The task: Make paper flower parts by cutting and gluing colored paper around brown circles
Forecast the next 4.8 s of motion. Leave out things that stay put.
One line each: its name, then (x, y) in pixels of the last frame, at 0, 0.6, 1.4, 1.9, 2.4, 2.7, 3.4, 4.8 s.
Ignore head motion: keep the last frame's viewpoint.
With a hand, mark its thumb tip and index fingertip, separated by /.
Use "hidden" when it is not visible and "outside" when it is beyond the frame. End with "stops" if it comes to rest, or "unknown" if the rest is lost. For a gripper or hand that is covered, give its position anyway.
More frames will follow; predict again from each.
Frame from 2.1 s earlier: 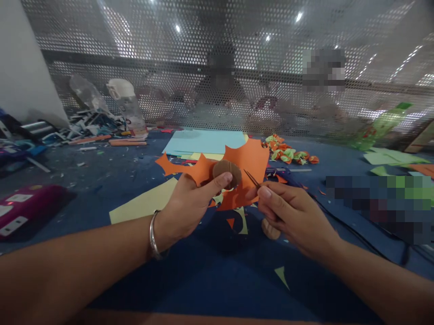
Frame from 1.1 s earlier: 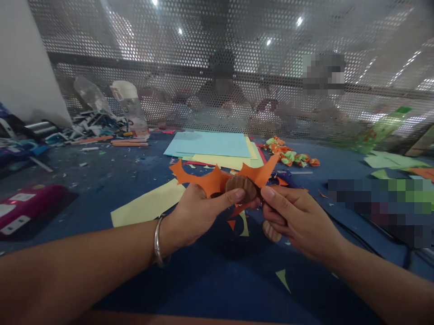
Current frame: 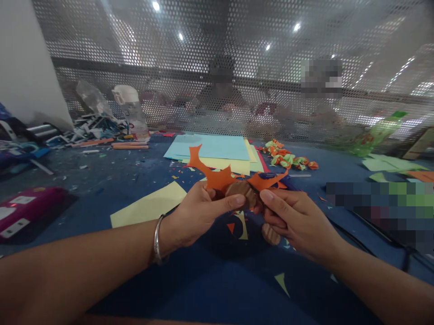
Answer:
larger brown cardboard circle: (241, 195) (238, 198) (238, 198) (234, 192) (238, 197) (238, 198) (238, 199) (236, 203)
orange paper sheet: (252, 181) (254, 179) (257, 182) (256, 187) (259, 186) (261, 187) (264, 191) (262, 195)
left hand: (250, 200)/(249, 200) (250, 201)/(251, 203) (247, 192)/(242, 194) (245, 191)/(243, 191) (251, 199)/(248, 203) (252, 198)/(248, 204) (253, 202)/(247, 207) (250, 210)/(249, 212)
right hand: (261, 190)/(265, 216) (259, 188)/(260, 213) (251, 199)/(255, 207) (260, 193)/(256, 213) (258, 197)/(260, 222) (258, 196)/(260, 222) (257, 197)/(260, 223) (255, 203)/(262, 227)

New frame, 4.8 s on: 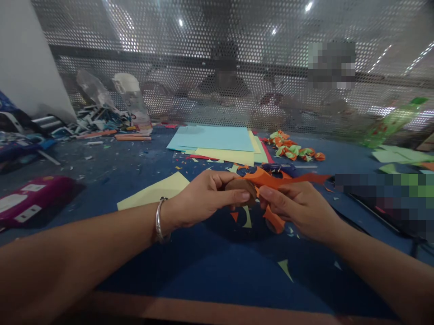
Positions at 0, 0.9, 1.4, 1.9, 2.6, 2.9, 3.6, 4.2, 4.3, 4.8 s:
small scissors: (258, 189) (256, 184) (265, 181) (266, 181) (261, 187) (261, 187) (264, 179) (262, 181) (260, 183) (258, 186)
orange paper sheet: (267, 182) (269, 179) (271, 202) stops
left hand: (255, 197)/(254, 200) (253, 200)/(250, 202) (256, 196)/(242, 191) (254, 189)/(250, 193) (258, 195)/(257, 197) (259, 196)/(255, 201) (253, 189)/(251, 193) (246, 185)/(233, 179) (247, 186)/(234, 180) (250, 190)/(236, 181)
right hand: (260, 190)/(266, 214) (258, 185)/(265, 211) (254, 187)/(257, 197) (263, 185)/(267, 204) (261, 190)/(274, 215) (260, 189)/(274, 214) (263, 182)/(265, 203) (257, 185)/(261, 202) (256, 188)/(261, 205) (257, 193)/(265, 212)

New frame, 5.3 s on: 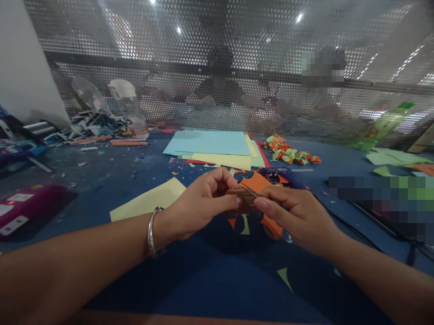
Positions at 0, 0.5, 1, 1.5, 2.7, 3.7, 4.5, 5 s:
small scissors: (254, 193) (259, 186) (256, 192) (260, 187) (279, 177) (282, 189) (283, 189) (280, 205)
larger brown cardboard circle: (241, 198) (238, 193) (239, 196) (236, 194) (199, 182) stops
orange paper sheet: (267, 208) (267, 208) (267, 208) (267, 208) (267, 208) (271, 206) (275, 210) (268, 196)
jagged orange paper scrap: hidden hidden hidden hidden hidden hidden (248, 187) (235, 174)
left hand: (246, 200)/(233, 191) (244, 197)/(241, 182) (246, 199)/(236, 191) (245, 193)/(237, 185) (239, 211)/(249, 204) (240, 202)/(236, 199) (243, 189)/(242, 186) (226, 175)/(226, 171)
right hand: (254, 200)/(264, 221) (257, 193)/(268, 214) (253, 199)/(258, 214) (259, 193)/(265, 211) (265, 181)/(281, 193) (271, 193)/(290, 198) (271, 196)/(286, 200) (275, 211)/(288, 212)

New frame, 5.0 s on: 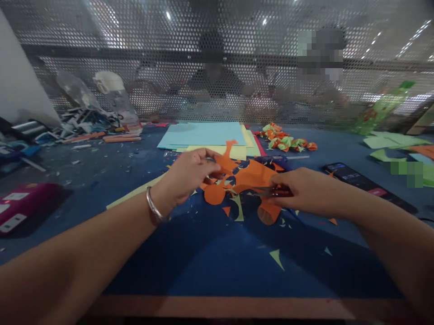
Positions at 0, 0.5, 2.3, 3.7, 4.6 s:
small scissors: (274, 191) (276, 181) (281, 167) (270, 178) (280, 150)
orange paper sheet: (260, 183) (260, 186) (259, 174) (255, 165) (255, 165)
jagged orange paper scrap: (226, 162) hidden (205, 170) (205, 170) hidden
light blue paper sheet: (203, 135) (203, 135) (203, 135) (204, 130) (207, 85)
right hand: (268, 197)/(281, 198) (269, 188)/(276, 188) (274, 173)/(282, 178) (264, 182)/(280, 186) (275, 151)/(282, 165)

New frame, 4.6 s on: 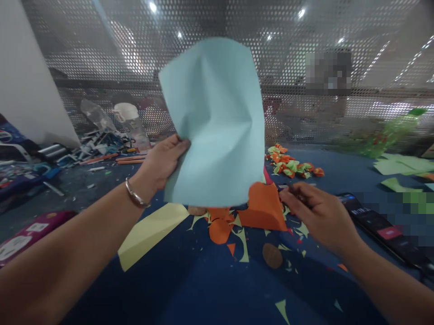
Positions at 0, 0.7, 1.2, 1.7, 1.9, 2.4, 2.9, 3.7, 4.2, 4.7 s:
small scissors: (286, 190) (293, 205) (296, 192) (303, 184) (302, 187) (274, 237) (277, 245) (274, 227) (271, 226) (275, 219)
smaller brown cardboard circle: (273, 256) (273, 256) (273, 256) (273, 256) (273, 256) (273, 256) (277, 272) (261, 254) (254, 249) (253, 241)
light blue paper sheet: (216, 126) (235, 191) (235, 173) (230, 170) (234, 177) (208, 163) (218, 174) (237, 196) (231, 197) (224, 198)
left hand: (193, 141)/(197, 139) (210, 169)/(207, 172) (204, 145)/(214, 161) unknown
right hand: (281, 192)/(289, 204) (282, 180)/(290, 204) (277, 188)/(296, 202) (282, 185)/(302, 201) (280, 185)/(295, 202) (270, 250)/(278, 249) (273, 261)/(283, 259) (263, 244)/(274, 246) (259, 240)/(267, 241) (259, 234)/(266, 233)

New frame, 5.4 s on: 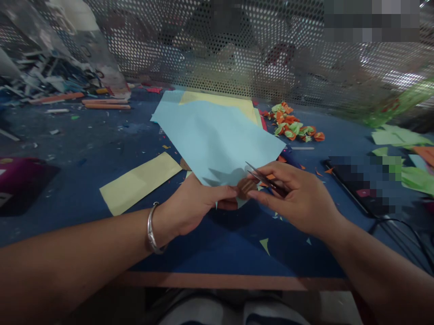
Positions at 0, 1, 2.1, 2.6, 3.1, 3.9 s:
small scissors: (267, 181) (272, 175) (274, 166) (260, 179) (258, 180) (256, 171)
smaller brown cardboard circle: (246, 188) (243, 182) (241, 180) hidden hidden (239, 171)
light blue paper sheet: (217, 142) (195, 134) (187, 133) hidden hidden (169, 137)
left hand: (246, 190)/(245, 175) (245, 179)/(237, 169) (242, 176)/(234, 169) unknown
right hand: (249, 192)/(251, 182) (252, 185)/(258, 184) (248, 181)/(259, 177) (259, 168)/(251, 188) (256, 170)/(247, 192) (256, 169)/(251, 193)

